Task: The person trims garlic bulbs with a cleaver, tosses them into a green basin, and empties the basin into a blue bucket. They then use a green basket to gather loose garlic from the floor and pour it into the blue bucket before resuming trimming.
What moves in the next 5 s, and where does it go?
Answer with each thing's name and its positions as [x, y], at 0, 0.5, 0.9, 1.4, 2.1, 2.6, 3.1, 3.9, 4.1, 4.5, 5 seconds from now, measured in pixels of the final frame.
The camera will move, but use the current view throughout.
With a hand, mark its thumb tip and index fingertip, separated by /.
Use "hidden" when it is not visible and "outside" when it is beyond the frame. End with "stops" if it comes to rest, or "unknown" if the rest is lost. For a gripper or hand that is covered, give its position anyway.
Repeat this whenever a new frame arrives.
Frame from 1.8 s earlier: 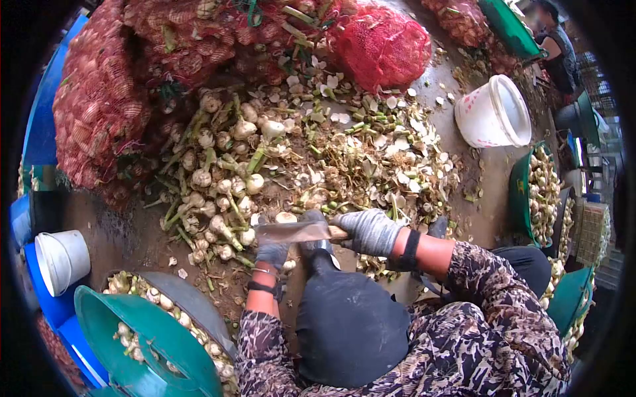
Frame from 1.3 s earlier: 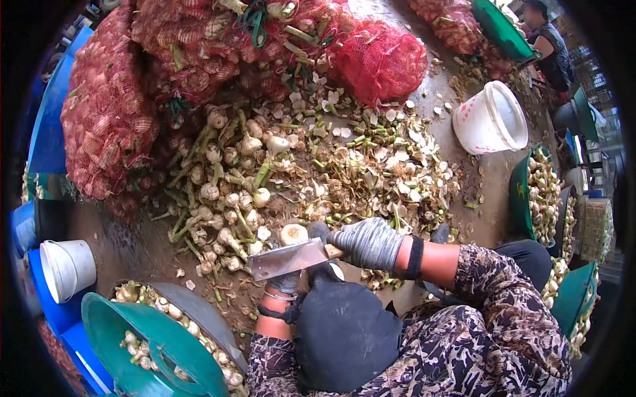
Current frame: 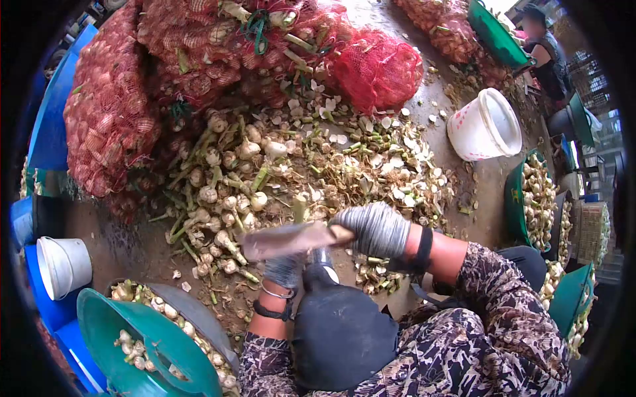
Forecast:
steel cleaver: [290, 239] [362, 212] [310, 235] [287, 261] [303, 219] [326, 205] [291, 220] [344, 215] [346, 209] [308, 205] [283, 252]
garlic bulb: hidden [246, 255] [282, 254] [298, 234] [302, 238] [307, 244] [308, 238] [101, 386] hidden hidden hidden
garlic bulb: hidden hidden hidden hidden hidden hidden hidden hidden hidden [235, 202] [283, 230]
left hand: [306, 237]/[307, 230] [279, 281]/[252, 255] [296, 261]/[283, 250] [316, 255]/[313, 247] [322, 246]/[308, 225] [318, 247]/[314, 229] [306, 232]/[320, 225] [172, 272]/[169, 252] [236, 210]/[217, 210] [244, 207]/[226, 197] [291, 245]/[283, 231]
right hand: [342, 239]/[332, 220] [363, 225]/[365, 216] [343, 247]/[344, 237] [336, 253]/[321, 237] [344, 238]/[343, 224] [357, 219]/[355, 211] [320, 252]/[312, 223] [345, 228]/[347, 219] [349, 225]/[351, 218] [343, 225]/[339, 213] [340, 242]/[333, 235]

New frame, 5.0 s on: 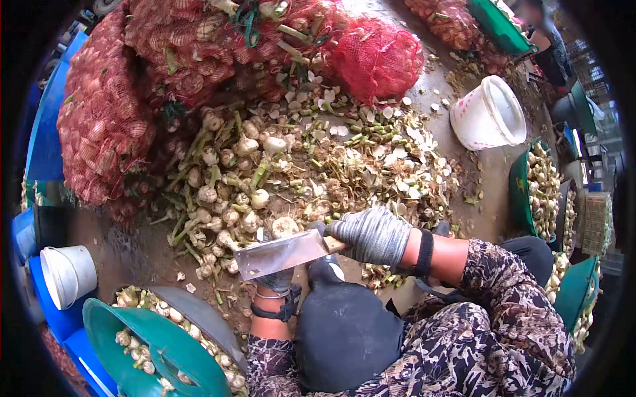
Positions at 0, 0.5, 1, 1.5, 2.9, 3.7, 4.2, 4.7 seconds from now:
steel cleaver: [284, 254] [344, 181] [289, 201] [372, 201] [282, 262] [291, 169] [318, 201] [338, 181]
garlic bulb: [285, 228] [296, 243] [315, 226] [150, 340] hidden hidden hidden hidden
garlic bulb: hidden hidden hidden hidden [287, 234] [304, 233] [285, 247] hidden
left hand: [294, 243]/[285, 229] [319, 248]/[299, 225] [314, 227]/[317, 218] [140, 347]/[122, 297] [295, 249]/[285, 229] [320, 229]/[289, 199] [289, 249]/[285, 234] [231, 210]/[215, 207]
right hand: [343, 242]/[336, 234] [370, 197]/[372, 190] [322, 239]/[318, 210] [371, 214]/[370, 205] [339, 252]/[332, 238] [309, 229]/[308, 212] [359, 216]/[355, 204] [352, 204]/[355, 198]

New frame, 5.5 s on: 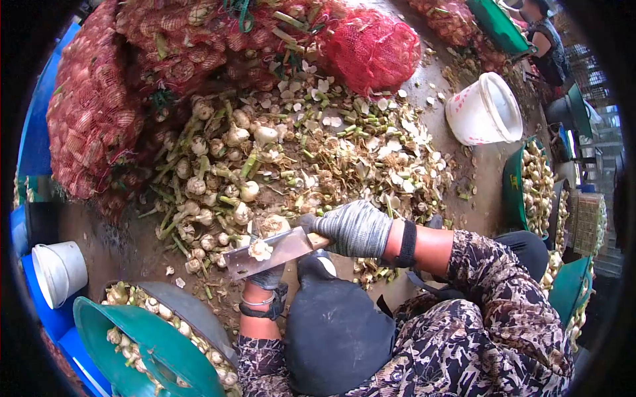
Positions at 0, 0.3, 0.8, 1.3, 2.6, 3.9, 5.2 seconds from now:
steel cleaver: [274, 252] [283, 247] [294, 151] [332, 172] [283, 255] [287, 239] [297, 199]
garlic bulb: [272, 227] [280, 227] [301, 205] [225, 260] hidden hidden hidden
garlic bulb: [241, 213] [241, 213] [241, 213] [241, 213] [287, 221] [301, 220] hidden
garlic bulb: [249, 191] [249, 191] [249, 191] [249, 191] [249, 191] [249, 191] [279, 185]
left hand: [288, 240]/[276, 220] [301, 234]/[278, 211] [298, 218]/[276, 188] [232, 258]/[209, 237] [288, 243]/[274, 221] [313, 231]/[315, 222] [285, 205]/[272, 179]
right hand: [326, 239]/[327, 231] [333, 229]/[326, 223] [300, 210]/[297, 190] [355, 194]/[358, 184] [336, 241]/[329, 228] [333, 241]/[325, 216] [339, 212]/[339, 200]

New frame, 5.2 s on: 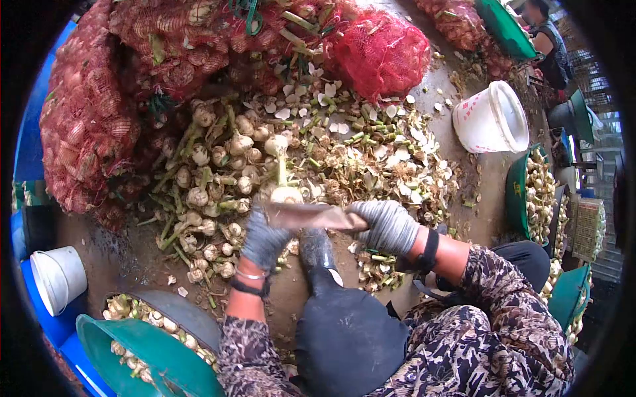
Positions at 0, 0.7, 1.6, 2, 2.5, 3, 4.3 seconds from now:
steel cleaver: [308, 216] [319, 265] [295, 246] [373, 208] [330, 209] [290, 268] [326, 211]
garlic bulb: [286, 198] [314, 236] [305, 228] outside hidden hidden hidden
garlic bulb: hidden [249, 260] [249, 260] [249, 260] [269, 248] [288, 236] [301, 263]
left hand: [293, 219]/[280, 192] [322, 263]/[319, 243] [319, 240]/[321, 227] [125, 395]/[115, 390] [252, 251]/[246, 234] [299, 256]/[291, 236] [304, 258]/[307, 248]
right hand: [352, 231]/[352, 217] [363, 242]/[356, 233] [341, 264]/[333, 232] [373, 214]/[378, 214] [359, 229]/[361, 220] [343, 256]/[334, 243] [367, 226]/[367, 215]

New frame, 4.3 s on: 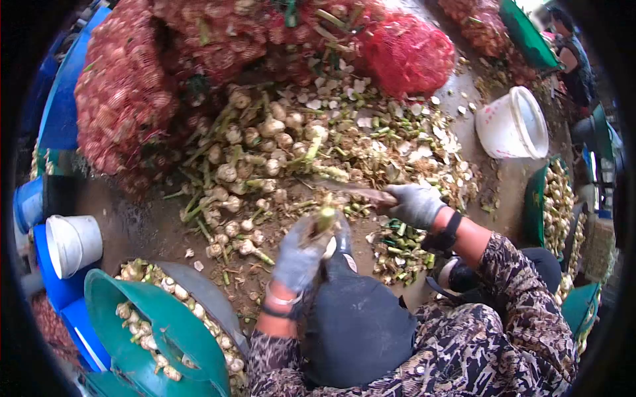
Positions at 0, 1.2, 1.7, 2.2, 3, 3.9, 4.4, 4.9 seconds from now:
steel cleaver: [348, 192] [373, 170] [455, 131] [576, 130] [551, 95] [307, 240] [325, 233] [334, 155]
garlic bulb: hidden [281, 206] [450, 164] hidden hidden hidden hidden hidden
garlic bulb: hidden hidden hidden hidden hidden [299, 222] [314, 217] [335, 212]
left hand: [322, 228]/[326, 220] [291, 206]/[281, 194] [286, 192]/[276, 179] [264, 197]/[260, 182] [315, 218]/[307, 205] [297, 232]/[299, 221] [333, 229]/[324, 209] [349, 224]/[307, 187]
right hand: [385, 209]/[386, 199] [367, 202]/[361, 211] [462, 146]/[439, 145] [561, 120]/[551, 121] [533, 102]/[522, 94] [352, 228]/[346, 222] [366, 213]/[360, 208] [333, 210]/[332, 203]

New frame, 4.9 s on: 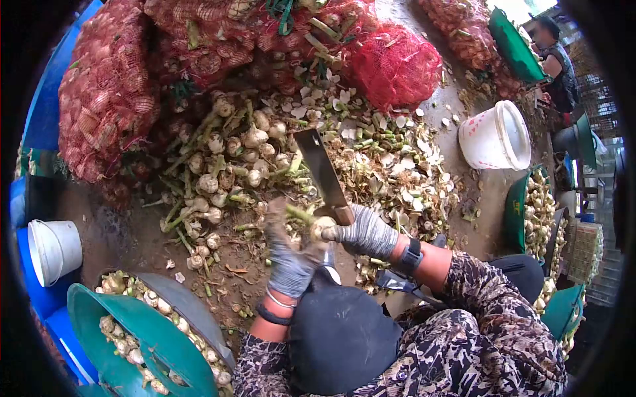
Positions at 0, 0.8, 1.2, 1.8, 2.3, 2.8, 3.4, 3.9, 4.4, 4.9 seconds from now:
steel cleaver: [321, 171] [358, 200] [375, 206] [297, 225] [341, 147] [310, 222] [354, 182] [342, 192] [290, 232] [294, 254]
garlic bulb: [195, 261] [195, 261] [195, 259] [289, 223] [308, 227] [301, 213] [309, 257] [109, 386] hidden hidden
garlic bulb: hidden hidden hidden [232, 224] [232, 224] [232, 224] [232, 224] [232, 224] [259, 217] [288, 234]
left hand: [336, 241]/[294, 203] outside/[87, 347] [191, 242]/[189, 248] [293, 235]/[293, 228] [320, 237]/[305, 206] [316, 231]/[309, 211] [314, 256]/[312, 239] [204, 223]/[196, 212] [253, 229]/[254, 219] [301, 246]/[294, 231]
right hand: [321, 227]/[318, 219] [365, 213]/[368, 209] [372, 213]/[378, 210] [341, 231]/[338, 221] [336, 189]/[342, 205] [355, 230]/[351, 218] [386, 201]/[387, 195] [365, 214]/[367, 206] [335, 235]/[332, 227] [341, 242]/[337, 234]

